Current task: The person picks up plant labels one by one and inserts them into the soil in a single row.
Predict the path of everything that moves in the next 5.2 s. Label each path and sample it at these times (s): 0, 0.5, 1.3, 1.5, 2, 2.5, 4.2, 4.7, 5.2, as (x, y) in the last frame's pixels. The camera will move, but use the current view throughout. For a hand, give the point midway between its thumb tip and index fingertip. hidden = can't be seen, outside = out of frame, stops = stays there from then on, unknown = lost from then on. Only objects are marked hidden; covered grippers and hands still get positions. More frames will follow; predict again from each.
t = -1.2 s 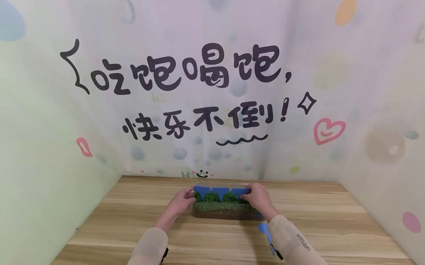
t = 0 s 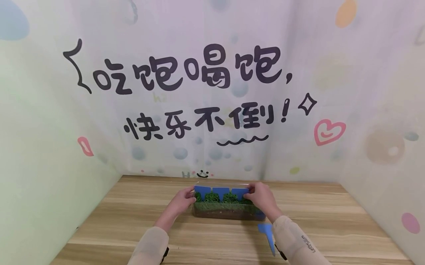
right hand: (244, 193) (248, 192) (253, 191) (255, 191) (258, 192) (262, 194) (268, 201) (270, 208) (271, 216)

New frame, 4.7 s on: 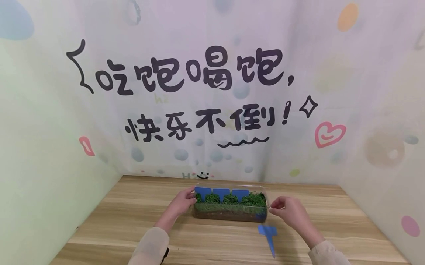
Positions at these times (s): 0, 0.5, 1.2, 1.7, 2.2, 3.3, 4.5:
right hand: (270, 210) (271, 218) (271, 228) (273, 235) (269, 235) (271, 240) (268, 235)

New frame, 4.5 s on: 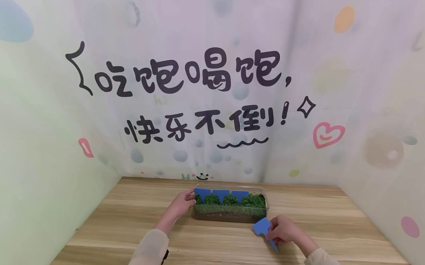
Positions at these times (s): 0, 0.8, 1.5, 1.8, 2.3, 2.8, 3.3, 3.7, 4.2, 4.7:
blue T-shaped plant label: (264, 229) (268, 222) (269, 212) (268, 205) (267, 194) (263, 187) (260, 187) (259, 190) (258, 193) (258, 195)
right hand: (268, 236) (269, 229) (268, 218) (268, 212) (266, 198) (262, 188) (259, 190) (257, 192) (258, 196) (257, 198)

